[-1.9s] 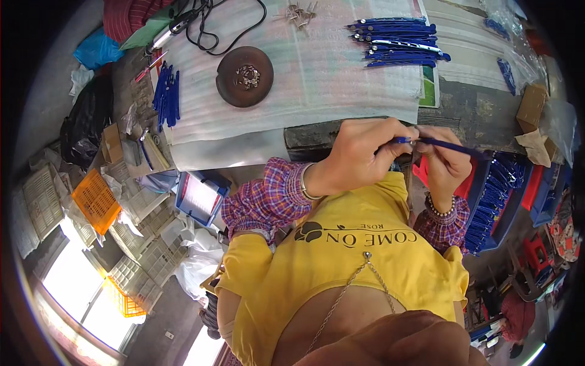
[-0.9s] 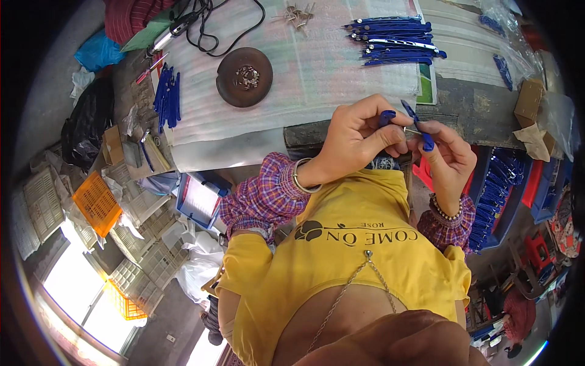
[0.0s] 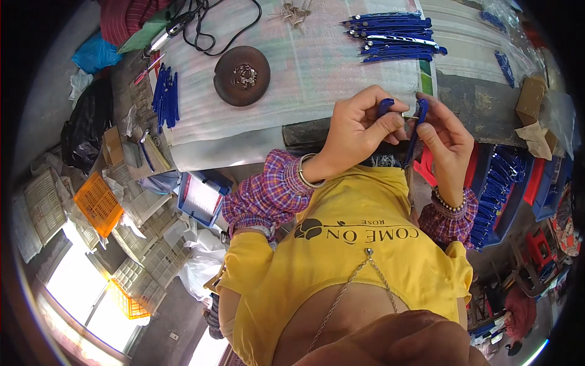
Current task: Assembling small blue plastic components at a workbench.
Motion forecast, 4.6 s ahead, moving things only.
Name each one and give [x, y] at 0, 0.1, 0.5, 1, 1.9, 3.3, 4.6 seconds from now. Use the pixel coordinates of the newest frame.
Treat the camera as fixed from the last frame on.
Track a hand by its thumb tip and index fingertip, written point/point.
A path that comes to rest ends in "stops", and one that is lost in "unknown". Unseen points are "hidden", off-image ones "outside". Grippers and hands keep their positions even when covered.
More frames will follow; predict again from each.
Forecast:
pair of blue plastic strips joined by a metal pin: [413, 120] [413, 120] [415, 129] [413, 122] [414, 126] [406, 128] [381, 115]
left hand: [399, 118]/[402, 109] [399, 122]/[403, 113] [405, 126]/[409, 118] [403, 122]/[406, 119] [398, 122]/[402, 115] [400, 126]/[404, 121] [386, 122]/[388, 118]
right hand: [422, 126]/[423, 97] [420, 128]/[421, 102] [432, 122]/[424, 112] [422, 130]/[422, 118] [419, 129]/[419, 100] [418, 125]/[415, 114] [423, 154]/[408, 120]

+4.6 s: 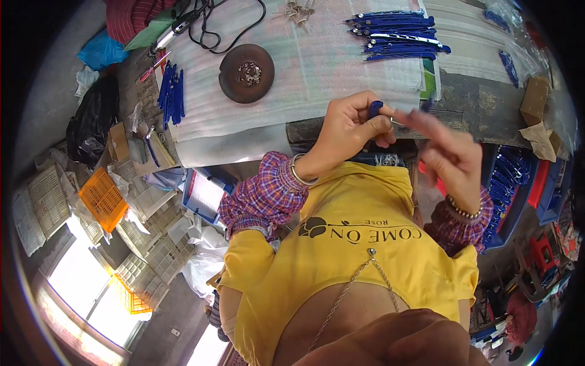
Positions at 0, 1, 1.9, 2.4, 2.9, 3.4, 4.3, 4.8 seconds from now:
pair of blue plastic strips joined by a metal pin: [384, 113] [387, 102] [244, 135] [244, 136] [243, 137] [272, 125] [218, 141] [233, 138]
left hand: [389, 120]/[392, 116] [377, 111]/[385, 83] [230, 144]/[221, 133] [238, 155]/[231, 150] [239, 156]/[232, 150] [264, 147]/[254, 144] [214, 156]/[211, 153] [225, 154]/[222, 150]
right hand: [425, 152]/[411, 118] [392, 129]/[383, 126] [271, 133]/[267, 123] [273, 135]/[265, 128] [271, 133]/[265, 127] [301, 124]/[293, 119] [244, 139]/[237, 136] [263, 137]/[255, 135]

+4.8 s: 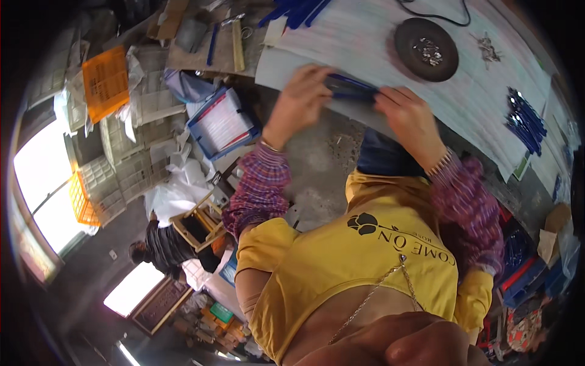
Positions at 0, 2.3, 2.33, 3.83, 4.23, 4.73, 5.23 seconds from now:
pair of blue plastic strips joined by a metal pin: [351, 89] [388, 106] [383, 103] [366, 99] [358, 99] [379, 106] [381, 109]
left hand: [323, 97]/[326, 92] [364, 109]/[364, 104] [356, 107]/[356, 102] [334, 97]/[339, 93] [332, 99]/[336, 96] [347, 106]/[352, 104] [353, 109]/[357, 105]
right hand: [387, 111]/[382, 103] [428, 130]/[425, 122] [420, 126]/[417, 118] [397, 117]/[396, 112] [394, 119]/[394, 113] [410, 124]/[409, 118] [412, 129]/[411, 121]

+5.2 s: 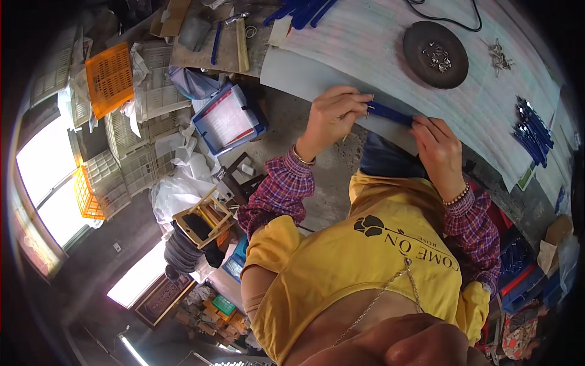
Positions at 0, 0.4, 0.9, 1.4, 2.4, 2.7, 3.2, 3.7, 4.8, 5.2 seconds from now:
pair of blue plastic strips joined by a metal pin: [388, 113] [390, 110] [414, 145] [451, 129] [444, 135] stops
left hand: [360, 111]/[364, 107] [361, 109]/[370, 101] [415, 124]/[422, 122] [453, 135]/[461, 105] [450, 130]/[454, 108] [449, 131]/[455, 109] [447, 134]/[451, 109] [449, 138]/[454, 113] stops
right hand: [419, 134]/[419, 126] [418, 132]/[419, 124] [413, 166]/[408, 147] [441, 151]/[437, 133] [437, 157]/[432, 144] stops

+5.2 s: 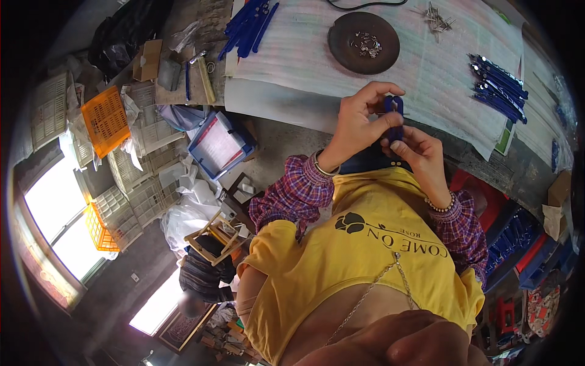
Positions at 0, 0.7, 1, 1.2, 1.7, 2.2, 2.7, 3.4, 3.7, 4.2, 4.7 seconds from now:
pair of blue plastic strips joined by a metal pin: [394, 115] [392, 115] [392, 115] [391, 115] [391, 115] [394, 117] [400, 126] [396, 150] [407, 134] [395, 123] [334, 112]
left hand: [398, 117]/[398, 93] [396, 115]/[397, 91] [399, 117]/[400, 93] [396, 117]/[396, 93] [395, 115]/[395, 92] [395, 121]/[393, 95] [399, 133]/[398, 106] [394, 113]/[402, 80] [401, 126]/[401, 78] [392, 126]/[395, 111] [318, 106]/[316, 94]
right hand: [395, 143]/[388, 130] [393, 144]/[387, 131] [394, 143]/[386, 130] [393, 144]/[386, 131] [392, 144]/[385, 131] [396, 142]/[390, 129] [408, 135]/[401, 128] [405, 159]/[401, 147] [407, 147]/[406, 134] [401, 139]/[397, 124] [363, 131]/[356, 114]

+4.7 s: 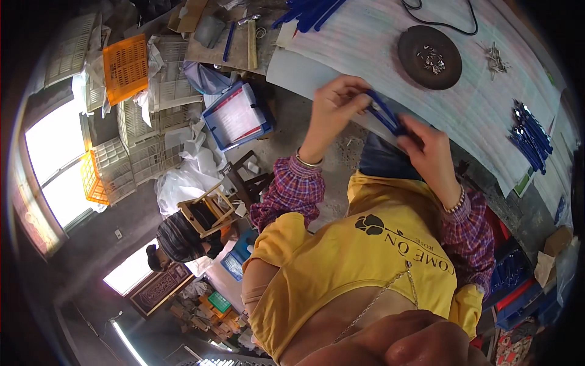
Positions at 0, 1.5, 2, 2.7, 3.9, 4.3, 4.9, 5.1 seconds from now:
pair of blue plastic strips joined by a metal pin: [384, 113] [396, 111] [397, 112] [389, 114] [386, 113] [391, 113] [426, 120] [429, 118]
left hand: [370, 101]/[371, 90] [368, 110]/[369, 108] [370, 111]/[371, 109] [361, 110]/[362, 108] [359, 110]/[362, 105] [366, 100]/[368, 90] [427, 109]/[433, 90] [435, 122]/[441, 97]
right hand: [406, 138]/[403, 121] [428, 133]/[425, 124] [427, 131]/[425, 123] [419, 133]/[418, 125] [416, 134]/[413, 127] [419, 140]/[419, 121] [421, 144]/[413, 135] [424, 145]/[418, 138]

